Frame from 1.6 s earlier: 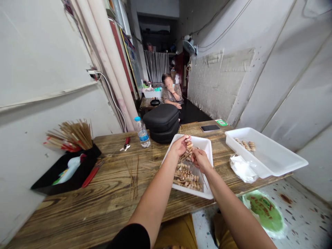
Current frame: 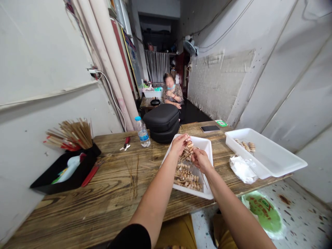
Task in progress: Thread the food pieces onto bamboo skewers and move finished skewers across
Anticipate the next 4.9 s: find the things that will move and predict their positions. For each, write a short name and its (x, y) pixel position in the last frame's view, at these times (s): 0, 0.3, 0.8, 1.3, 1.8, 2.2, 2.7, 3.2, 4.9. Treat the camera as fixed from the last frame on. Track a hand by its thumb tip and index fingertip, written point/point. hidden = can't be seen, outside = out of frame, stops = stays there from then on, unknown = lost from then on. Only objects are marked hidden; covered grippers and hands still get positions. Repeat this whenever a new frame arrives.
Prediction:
left hand: (189, 135)/(188, 135) (189, 135)/(189, 135) (179, 133)/(178, 133) (183, 134)/(181, 136) (184, 134)/(182, 136) (185, 134)/(183, 136) (185, 134)/(183, 136) (185, 133)/(183, 134) (191, 134)/(191, 136)

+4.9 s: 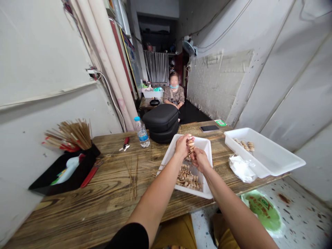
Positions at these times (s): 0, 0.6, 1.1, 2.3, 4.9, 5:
bamboo skewer with food pieces: (191, 144) (195, 141) (209, 144) (208, 143) (198, 142) (198, 142)
left hand: (190, 134)/(190, 136) (188, 135)/(190, 137) (189, 155)/(191, 154) (197, 163)/(195, 158) (192, 145)/(190, 143) (193, 144)/(190, 142)
right hand: (193, 146)/(194, 155) (198, 144)/(197, 150) (210, 146)/(205, 146) (205, 145)/(204, 147) unknown

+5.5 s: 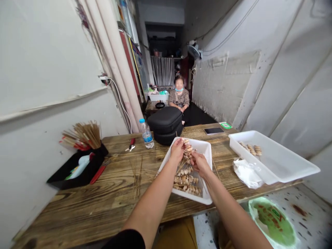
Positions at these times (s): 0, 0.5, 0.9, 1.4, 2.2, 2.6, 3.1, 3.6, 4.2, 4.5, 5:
right hand: (191, 151)/(193, 158) (190, 152)/(191, 158) (189, 152)/(188, 156) (188, 153)/(190, 159) (188, 153)/(189, 159) (188, 153)/(188, 158) (190, 152)/(191, 158) (190, 152)/(191, 158) (188, 154)/(186, 158) (187, 152)/(187, 158) (193, 147)/(194, 150)

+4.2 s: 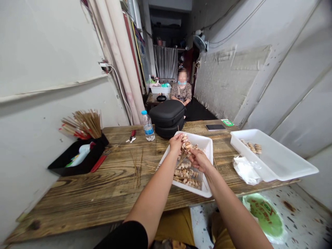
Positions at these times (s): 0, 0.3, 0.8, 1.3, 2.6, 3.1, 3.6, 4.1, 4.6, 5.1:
bamboo skewer with food pieces: (187, 145) (187, 145) (190, 140) (185, 142) (192, 136) (191, 139) (189, 141) (187, 142) (188, 142) (189, 139)
left hand: (184, 134)/(184, 134) (185, 134)/(184, 133) (182, 133)/(180, 134) (178, 134)/(176, 134) (181, 151)/(182, 151) (181, 152)/(180, 152) (186, 157)/(184, 156) (186, 155)/(187, 153) unknown
right hand: (190, 148)/(188, 153) (189, 147)/(188, 153) (195, 142)/(195, 145) (189, 143)/(190, 144) (196, 140)/(197, 142) (195, 141)/(195, 144) (194, 143)/(195, 145) (191, 144)/(194, 146) (191, 144)/(194, 145) (193, 142)/(195, 144)

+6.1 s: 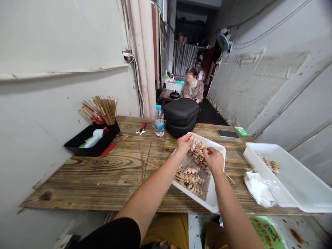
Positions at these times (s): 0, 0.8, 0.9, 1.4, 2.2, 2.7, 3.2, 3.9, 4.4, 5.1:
bamboo skewer with food pieces: (198, 144) (199, 144) (199, 144) (200, 144) (199, 144) (200, 144) (200, 138) (197, 141) (197, 142) (203, 140)
right hand: (206, 148)/(205, 151) (206, 148)/(205, 151) (205, 148)/(205, 151) (205, 147)/(205, 151) (205, 147)/(204, 150) (205, 147)/(204, 150) (206, 145)/(205, 141) (203, 146)/(200, 142) (203, 146)/(200, 143) (208, 145)/(206, 143)

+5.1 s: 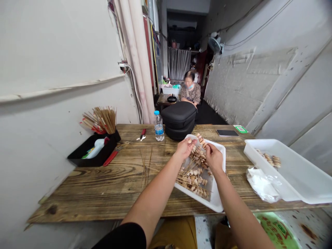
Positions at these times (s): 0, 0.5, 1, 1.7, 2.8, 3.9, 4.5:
bamboo skewer with food pieces: (202, 141) (201, 142) (200, 144) (198, 147) (198, 146) stops
right hand: (207, 146)/(205, 144) (206, 146)/(205, 145) (206, 147)/(204, 146) (204, 149)/(201, 151) (205, 149)/(202, 151) (207, 149)/(203, 151) (207, 148)/(204, 148)

